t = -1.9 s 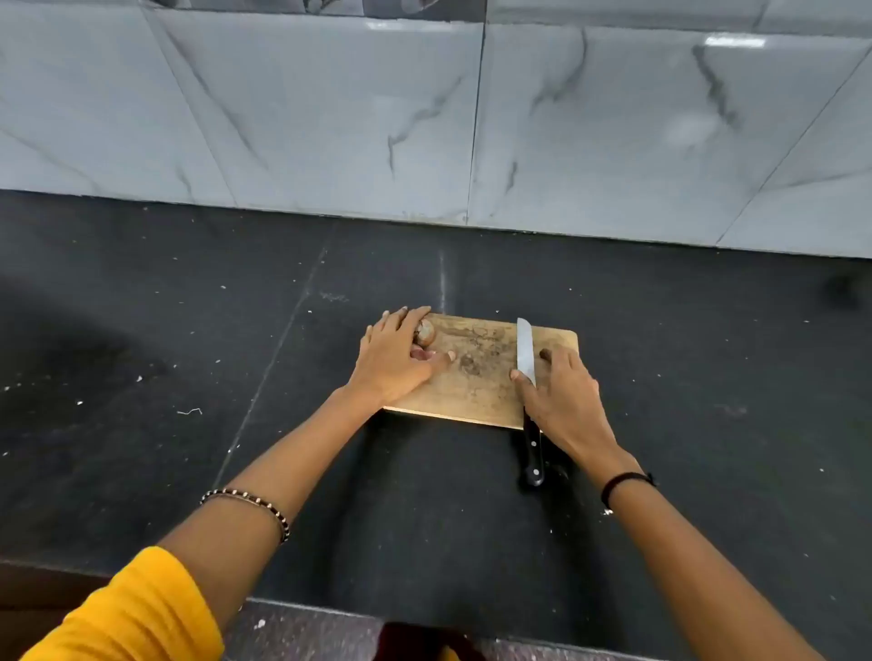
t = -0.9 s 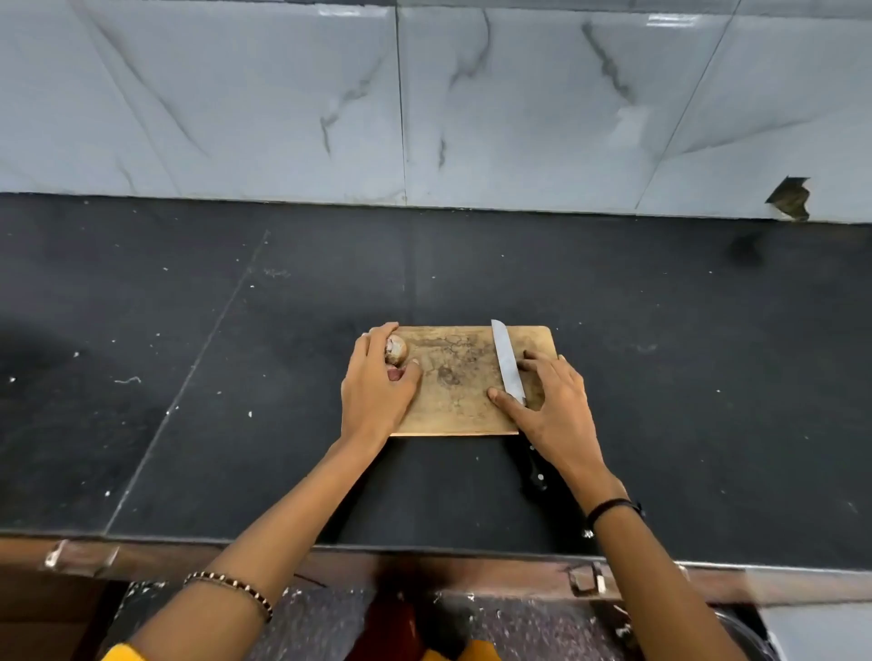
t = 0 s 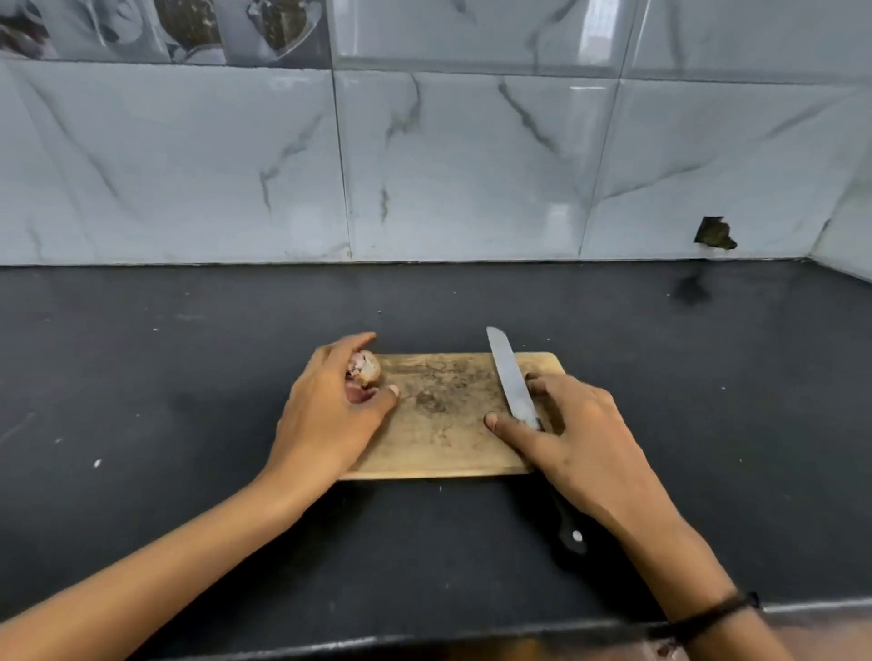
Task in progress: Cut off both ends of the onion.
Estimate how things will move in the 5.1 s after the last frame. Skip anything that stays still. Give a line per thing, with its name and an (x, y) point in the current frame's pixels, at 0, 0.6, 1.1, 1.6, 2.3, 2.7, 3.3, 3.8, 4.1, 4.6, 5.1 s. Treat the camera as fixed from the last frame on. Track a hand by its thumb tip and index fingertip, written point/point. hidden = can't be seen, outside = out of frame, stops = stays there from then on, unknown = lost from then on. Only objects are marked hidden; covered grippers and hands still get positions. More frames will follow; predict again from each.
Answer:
small red onion: (358, 393) (354, 388) (418, 407) (503, 386) (479, 372) (482, 369) (481, 363) (482, 361) (483, 359) (484, 362) (481, 367)
black-handled kitchen knife: (530, 425) (529, 432) (534, 433) (574, 404) (543, 409) (535, 410) (529, 396) (526, 398) (521, 395) (513, 388) (518, 420)
left hand: (399, 384)/(380, 328) (383, 404)/(326, 360) (446, 438)/(419, 388) (539, 430)/(515, 362) (499, 406)/(491, 354) (500, 394)/(499, 342) (497, 382)/(491, 339) (491, 376)/(489, 345) (491, 379)/(486, 339) (489, 376)/(497, 353) (479, 381)/(490, 389)
right hand: (488, 413)/(515, 405) (486, 428)/(513, 423) (505, 432)/(526, 438) (537, 378)/(568, 367) (542, 403)/(526, 377) (540, 399)/(524, 377) (529, 394)/(524, 364) (516, 397)/(501, 398) (526, 393)/(511, 403) (512, 398)/(506, 381) (520, 429)/(518, 426)

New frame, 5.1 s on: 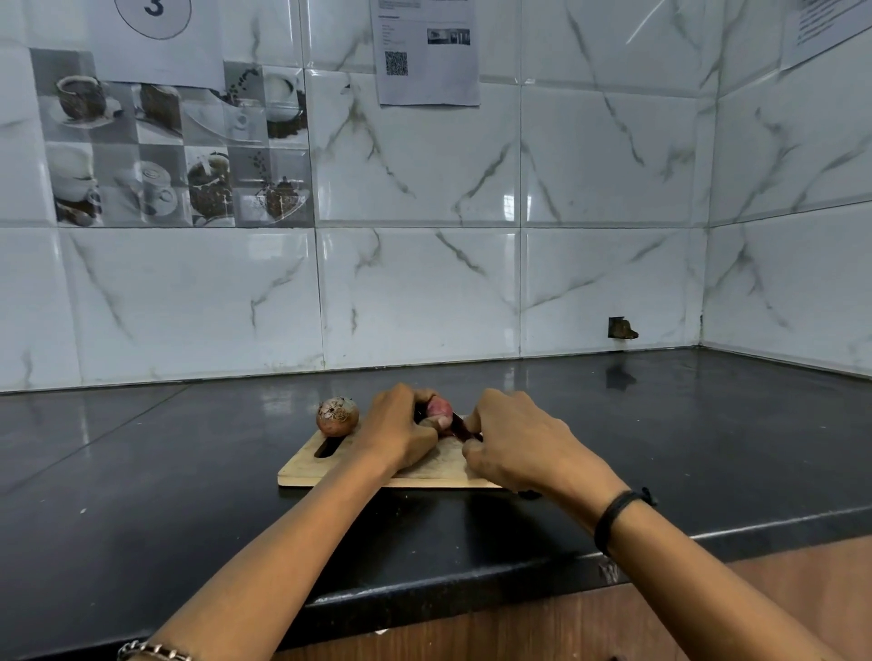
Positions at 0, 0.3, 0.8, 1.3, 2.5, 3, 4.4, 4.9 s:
small red onion: (437, 412) (439, 411) (432, 413) (449, 419) (452, 419) (448, 416) (456, 412) (461, 412)
black-handled kitchen knife: (467, 435) (487, 448) (497, 464) (535, 443) (544, 447) (530, 440) (479, 406) (483, 412)
pink onion trimmings and skin: hidden hidden hidden (490, 416) hidden hidden (581, 432) (581, 432)
left hand: (437, 422)/(446, 426) (448, 413)/(450, 415) (444, 410)/(441, 414) (468, 433)/(439, 405) (476, 440)/(452, 407) (460, 433)/(457, 402) (458, 424)/(466, 403) (458, 435)/(462, 412)
right hand: (469, 440)/(469, 441) (491, 450)/(479, 446) (504, 466)/(507, 469) (531, 448)/(514, 422) (537, 452)/(518, 416) (527, 433)/(518, 411) (473, 421)/(487, 431) (487, 438)/(503, 442)

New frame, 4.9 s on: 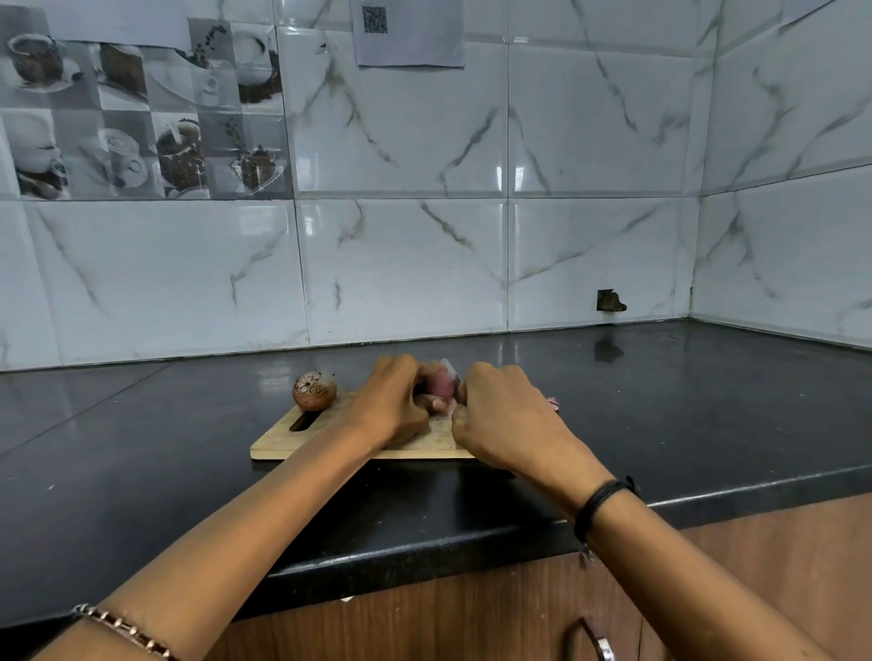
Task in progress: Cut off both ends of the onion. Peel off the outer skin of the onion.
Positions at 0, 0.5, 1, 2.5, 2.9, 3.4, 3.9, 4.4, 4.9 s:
small red onion: (439, 386) (440, 386) (435, 385) (424, 393) (424, 389) (437, 372) (502, 344) (513, 361) (510, 358)
black-handled kitchen knife: (456, 384) (457, 384) hidden (522, 418) (500, 399) (476, 427) stops
left hand: (434, 408)/(440, 385) (427, 401)/(444, 393) (429, 401)/(432, 387) (444, 417)/(441, 381) (447, 407)/(434, 372) (467, 388)/(448, 355) (531, 369)/(511, 342) (524, 383)/(514, 355) (519, 390)/(513, 347)
right hand: (461, 410)/(475, 414) (463, 412)/(477, 412) (444, 407)/(446, 394) (525, 425)/(504, 414) (502, 395)/(502, 411) (461, 357)/(471, 397) (506, 337)/(507, 351) (530, 346)/(526, 357) (531, 356)/(527, 339)

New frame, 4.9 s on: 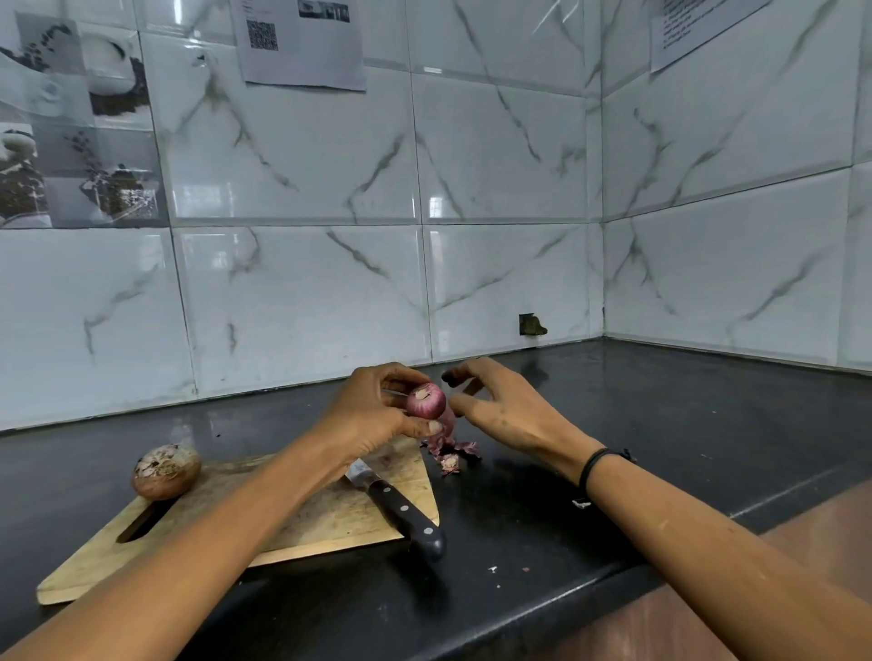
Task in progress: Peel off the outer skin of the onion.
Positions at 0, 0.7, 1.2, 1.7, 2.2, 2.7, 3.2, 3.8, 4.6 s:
small red onion: (425, 401) (433, 405) (434, 412) (442, 418) (447, 413) (447, 401) (435, 399) (418, 384) (418, 389)
left hand: (437, 437)/(428, 387) (447, 442)/(436, 386) (446, 450)/(438, 379) (447, 453)/(443, 372) (451, 447)/(442, 372) (466, 423)/(457, 385) (444, 414)/(446, 380) (409, 384)/(425, 386) (410, 356)/(436, 397)
right hand: (449, 396)/(445, 376) (446, 377)/(450, 392) (436, 383)/(449, 392) (450, 374)/(461, 387) (442, 381)/(452, 397) (456, 373)/(465, 392) (458, 375)/(468, 394) (450, 383)/(460, 397) (410, 398)/(413, 365)

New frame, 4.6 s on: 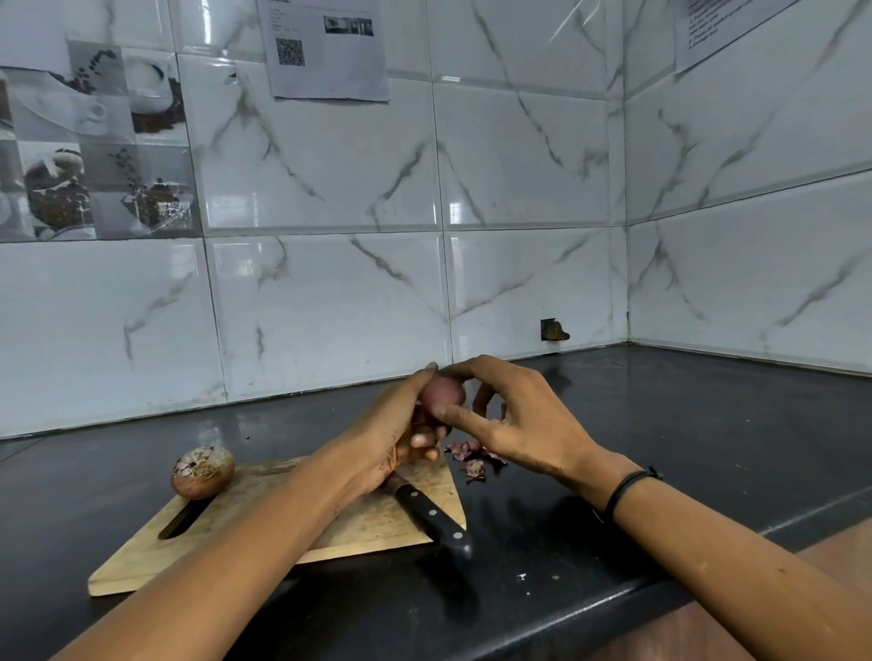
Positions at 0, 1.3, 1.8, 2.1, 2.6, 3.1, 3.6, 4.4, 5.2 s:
small red onion: (443, 395) (433, 410) (460, 393) (470, 386) (468, 383) (455, 384) (454, 392) (455, 399) (460, 407)
left hand: (434, 362)/(460, 403) (433, 367)/(453, 391) (439, 359)/(472, 392) (450, 363)/(477, 376) (483, 414)/(477, 361) (477, 408)/(468, 366) (473, 422)/(468, 376) (471, 426)/(473, 382) (475, 436)/(475, 389)
right hand: (435, 404)/(438, 371) (457, 389)/(459, 381) (448, 421)/(460, 382) (458, 413)/(478, 367) (454, 407)/(480, 366) (458, 405)/(467, 369) (470, 375)/(468, 368) (478, 388)/(470, 370) (478, 395)/(476, 377)

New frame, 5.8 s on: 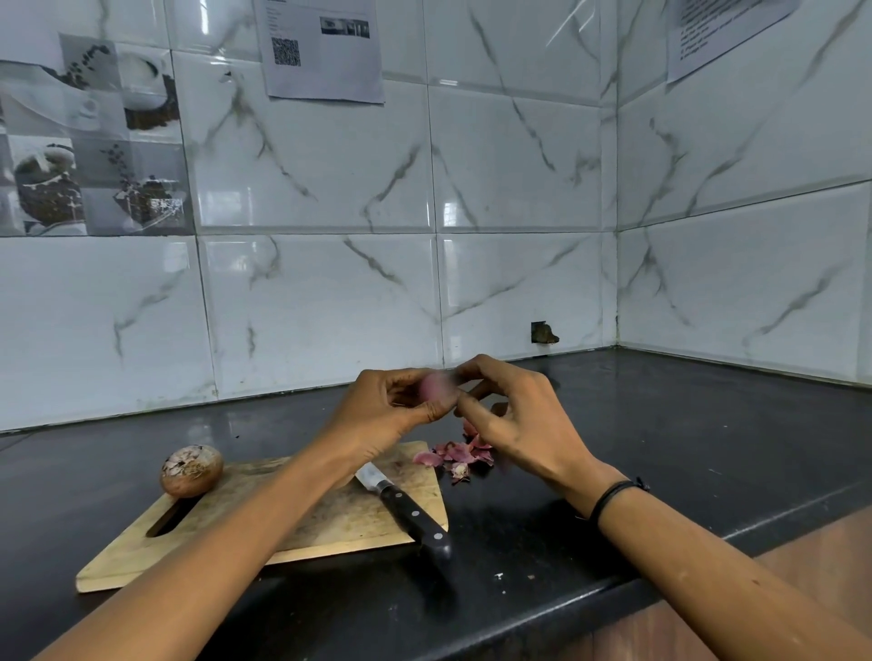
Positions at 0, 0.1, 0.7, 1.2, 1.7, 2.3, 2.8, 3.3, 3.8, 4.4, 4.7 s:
left hand: (458, 403)/(454, 377) (451, 391)/(449, 370) (444, 375)/(461, 371) (442, 373)/(461, 384) (433, 380)/(458, 383) (442, 375)/(457, 396) (424, 362)/(452, 377) (436, 368)/(452, 383) (423, 349)/(449, 392) (438, 356)/(462, 389) (434, 355)/(459, 382)
right hand: (460, 391)/(452, 379) (454, 393)/(448, 380) (431, 417)/(456, 388) (436, 415)/(457, 383) (429, 422)/(469, 380) (442, 417)/(455, 393) (427, 411)/(445, 384) (445, 405)/(440, 406) (435, 426)/(453, 418) (424, 412)/(449, 390) (424, 411)/(460, 389)

